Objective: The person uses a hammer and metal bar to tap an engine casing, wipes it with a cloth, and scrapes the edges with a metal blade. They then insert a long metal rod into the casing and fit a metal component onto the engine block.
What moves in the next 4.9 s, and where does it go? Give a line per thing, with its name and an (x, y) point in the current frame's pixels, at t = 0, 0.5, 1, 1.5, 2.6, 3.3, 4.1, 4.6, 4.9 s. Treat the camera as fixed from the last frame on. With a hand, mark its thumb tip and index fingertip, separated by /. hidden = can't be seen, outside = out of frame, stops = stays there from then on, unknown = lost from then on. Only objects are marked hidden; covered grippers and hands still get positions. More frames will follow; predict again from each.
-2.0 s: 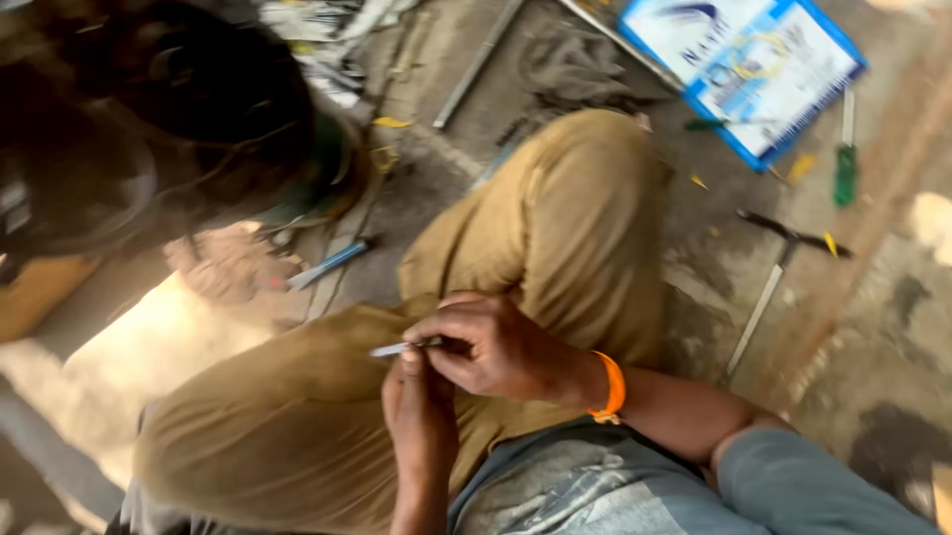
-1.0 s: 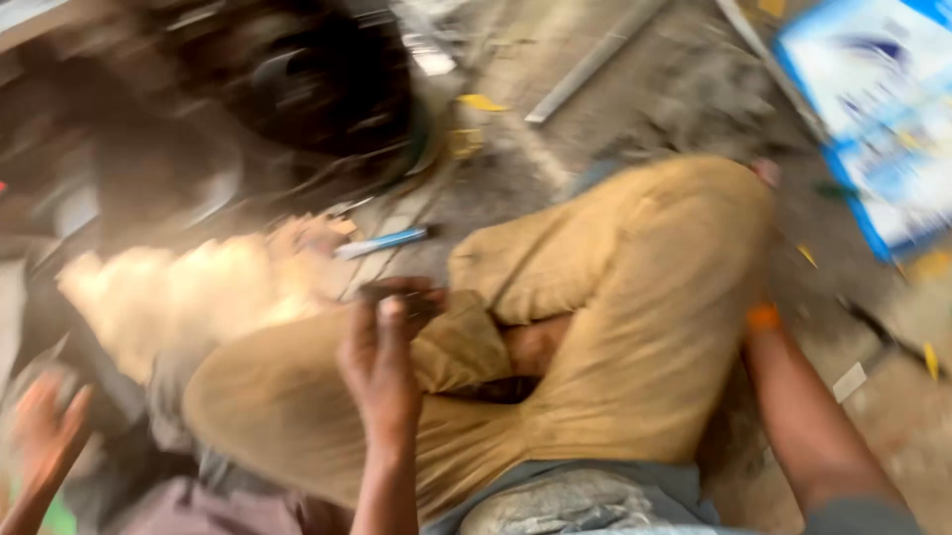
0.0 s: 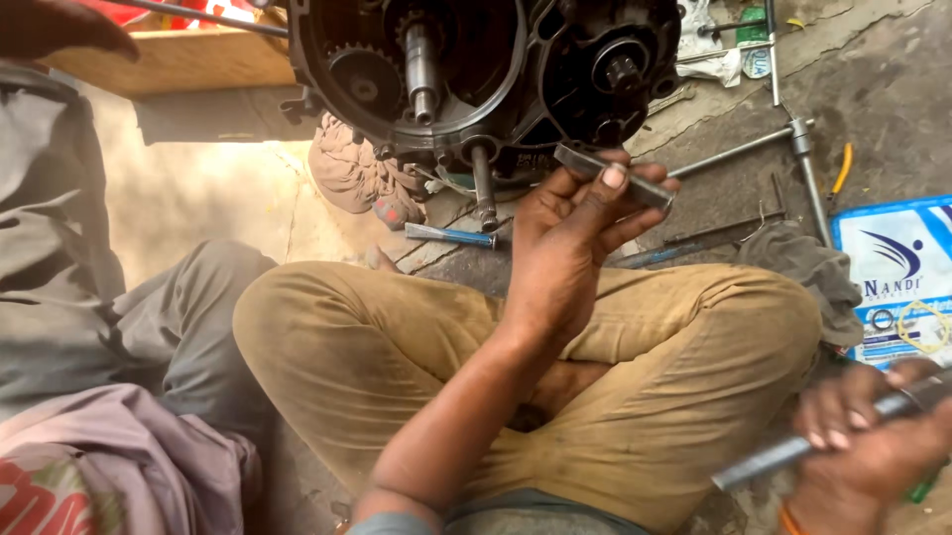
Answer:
short flat metal bar (chisel): (613, 175) (610, 150) (618, 154) (614, 157) (610, 174) (611, 179) (621, 192) (628, 202) (687, 169)
claw hammer with metal handle: (848, 427) (704, 271) (690, 243) (692, 243) (713, 274) (674, 278) (565, 252) stops
left hand: (616, 172)/(633, 158) (600, 151)/(619, 140) (595, 156)/(623, 151) (596, 157)/(618, 152) (598, 170)/(611, 150) (602, 172)/(620, 162) (655, 242)/(629, 229) (514, 238)/(486, 236) (521, 225)/(454, 166)
right hand: outside/(890, 395) (727, 307)/(678, 294) (703, 288)/(676, 269) (703, 289)/(670, 271) (742, 306)/(689, 296) (694, 310)/(656, 295) (609, 262)/(604, 236) (604, 200)/(626, 182) (657, 158)/(684, 161)

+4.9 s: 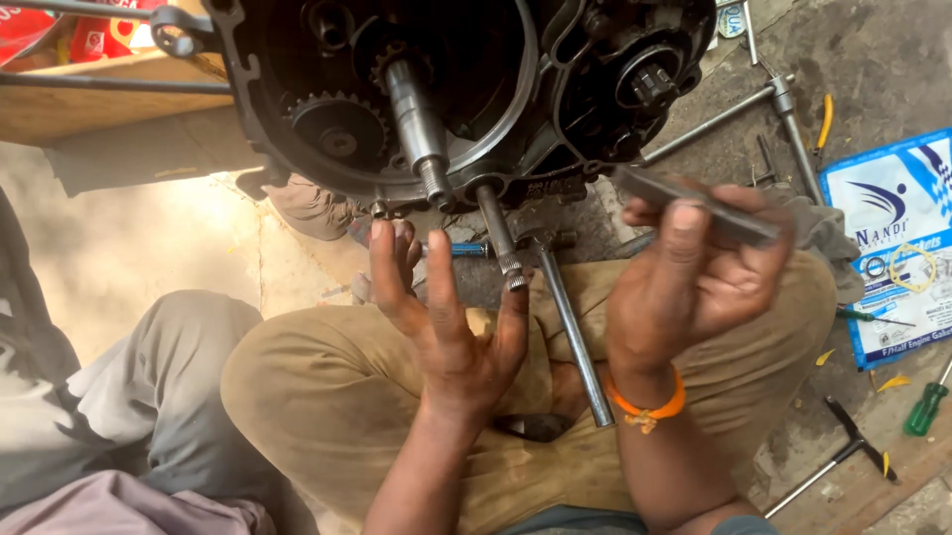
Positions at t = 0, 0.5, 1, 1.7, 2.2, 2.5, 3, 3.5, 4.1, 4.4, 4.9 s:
short flat metal bar (chisel): (696, 207) (702, 225) (625, 195) (625, 192) (590, 199) (689, 210) (650, 199) (638, 196) (637, 191) (667, 186) (682, 199)
left hand: (513, 279)/(432, 238) (537, 276)/(482, 223) (541, 276)/(480, 219) (539, 275)/(476, 216) (544, 279)/(476, 217) (550, 284)/(477, 214) (545, 282)/(475, 219) (544, 279)/(475, 215) (534, 281)/(472, 217) (528, 281)/(473, 218) (538, 278)/(477, 216)
right hand: (661, 197)/(690, 196) (650, 215)/(681, 206) (647, 205)/(679, 199) (644, 201)/(673, 195) (610, 200)/(629, 191) (651, 196)/(672, 190) (622, 199)/(648, 187) (621, 196)/(651, 188) (632, 192)/(658, 189) (658, 186)/(670, 184) (674, 197)/(706, 189)

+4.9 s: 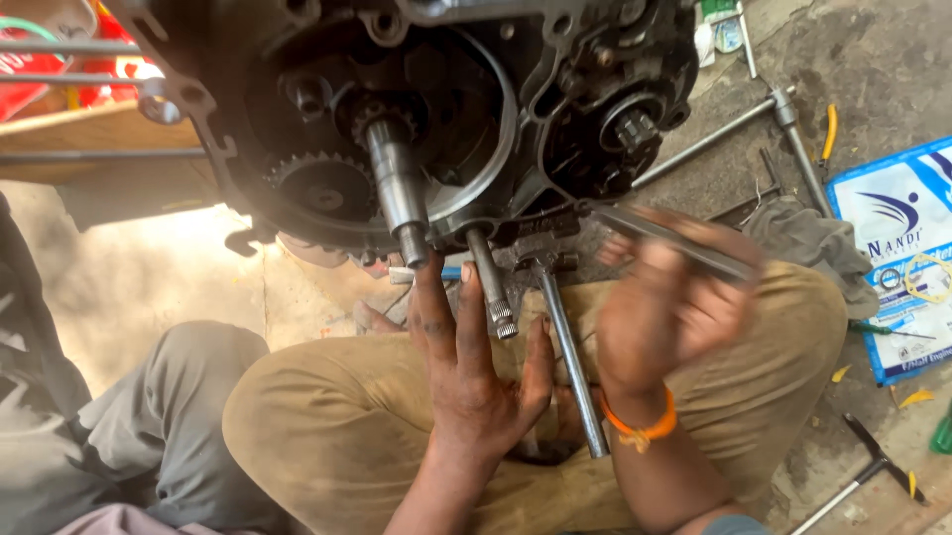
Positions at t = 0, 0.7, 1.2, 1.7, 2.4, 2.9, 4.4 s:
short flat metal bar (chisel): (677, 244) (655, 245) (673, 245) (692, 232) (670, 232) (613, 228) (603, 228)
left hand: (536, 320)/(467, 269) (544, 321)/(465, 264) (543, 317)/(467, 263) (545, 321)/(464, 261) (551, 321)/(441, 270) (551, 321)/(430, 284) (522, 322)/(420, 264)
right hand: (668, 242)/(701, 233) (650, 238)/(679, 226) (642, 239)/(674, 223) (643, 223)/(671, 211) (636, 229)/(663, 216) (617, 235)/(636, 226) (600, 231)/(623, 218)

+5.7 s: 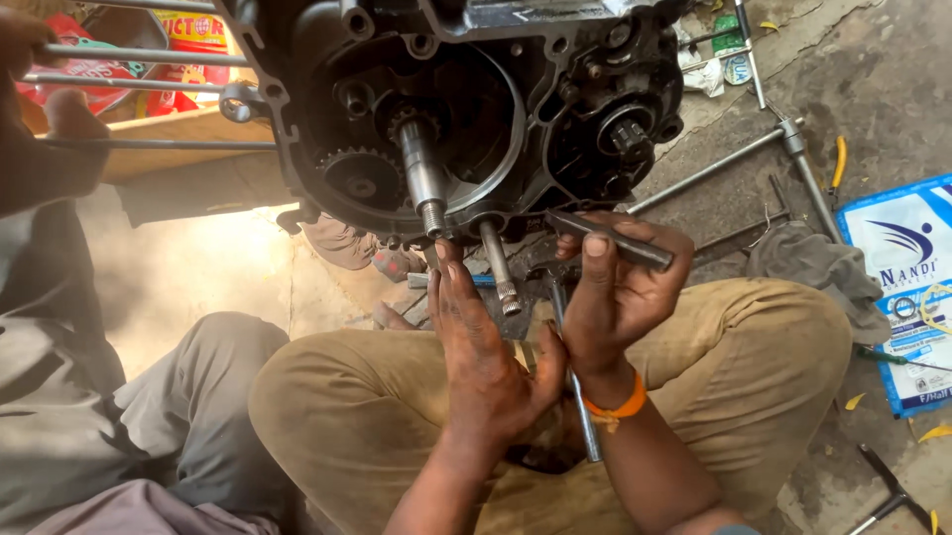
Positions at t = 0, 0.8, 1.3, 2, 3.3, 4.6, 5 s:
short flat metal bar (chisel): (610, 239) (636, 245) (581, 246) (616, 259) (753, 222) hidden hidden
grey cloth rag: (818, 265) (818, 265) (818, 265) (818, 265) hidden (797, 404) (526, 244)
left hand: (542, 329)/(453, 274) (541, 328)/(449, 269) (536, 324)/(454, 270) (538, 325)/(454, 275) (547, 325)/(457, 271) (517, 312)/(415, 256) (500, 315)/(408, 248)
right hand: (618, 242)/(647, 234) (630, 240)/(649, 234) (593, 248)/(617, 235) (607, 257)/(636, 251) (712, 217)/(738, 222) (867, 341)/(854, 316) (507, 233)/(536, 182)

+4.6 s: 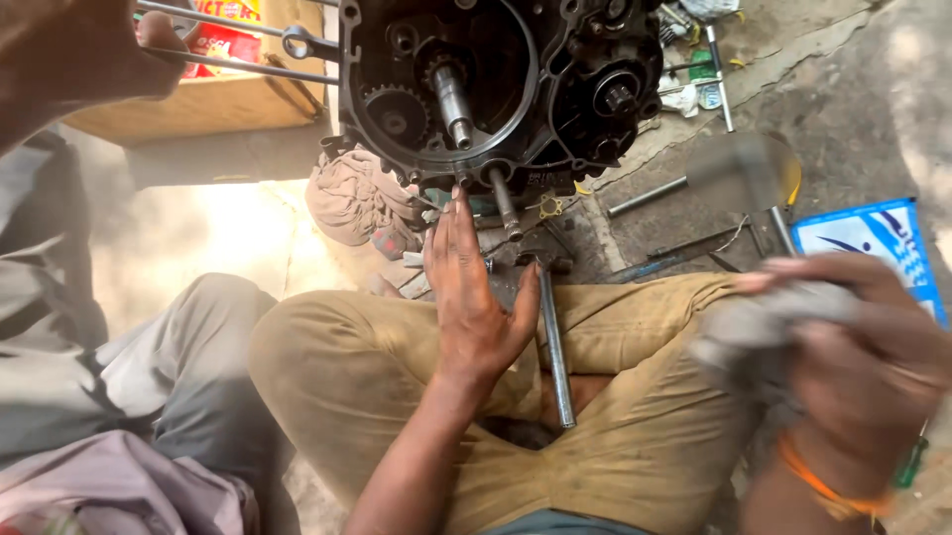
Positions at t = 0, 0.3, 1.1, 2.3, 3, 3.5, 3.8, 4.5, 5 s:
grey cloth rag: (766, 334) (559, 201) (610, 324) (568, 297) (570, 295) (586, 279) (579, 274) (548, 284) (458, 302)
left hand: (533, 271)/(458, 206) (519, 272)/(451, 200) (507, 260)/(453, 198) (521, 268)/(493, 214) (526, 272)/(498, 220) (511, 261)/(484, 210) (515, 261)/(485, 212) (555, 280)/(549, 255) (465, 280)/(446, 265)
right hand: (817, 295)/(807, 275) (533, 196)/(562, 153) (554, 175)/(557, 159) (550, 175)/(552, 157) (555, 191)/(557, 174) (613, 196)/(614, 174) (609, 215)/(605, 181) (511, 320)/(527, 257) (709, 334)/(723, 319)

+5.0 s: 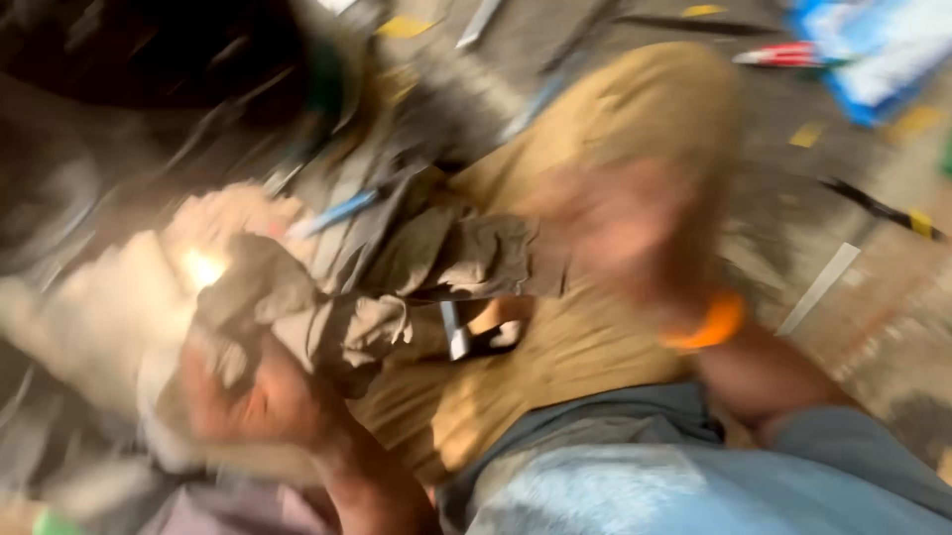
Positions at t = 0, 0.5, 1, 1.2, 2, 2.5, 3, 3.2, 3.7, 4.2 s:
grey cloth rag: (312, 305) (224, 415) (327, 316) (348, 293) (360, 289) (363, 301) (392, 250) stops
long black scraper blade: hidden hidden hidden hidden hidden hidden (425, 106) (309, 123) (310, 182) (302, 199)
left hand: (254, 312)/(225, 310) (206, 449)/(126, 418) (251, 332)/(247, 317) (310, 301)/(319, 302) (399, 269)/(388, 279) (405, 264)/(397, 286) (256, 300)/(172, 289) (86, 323)/outside (75, 242)/outside (64, 236)/outside
right hand: (545, 204)/(551, 177) (474, 104)/(491, 88) unknown

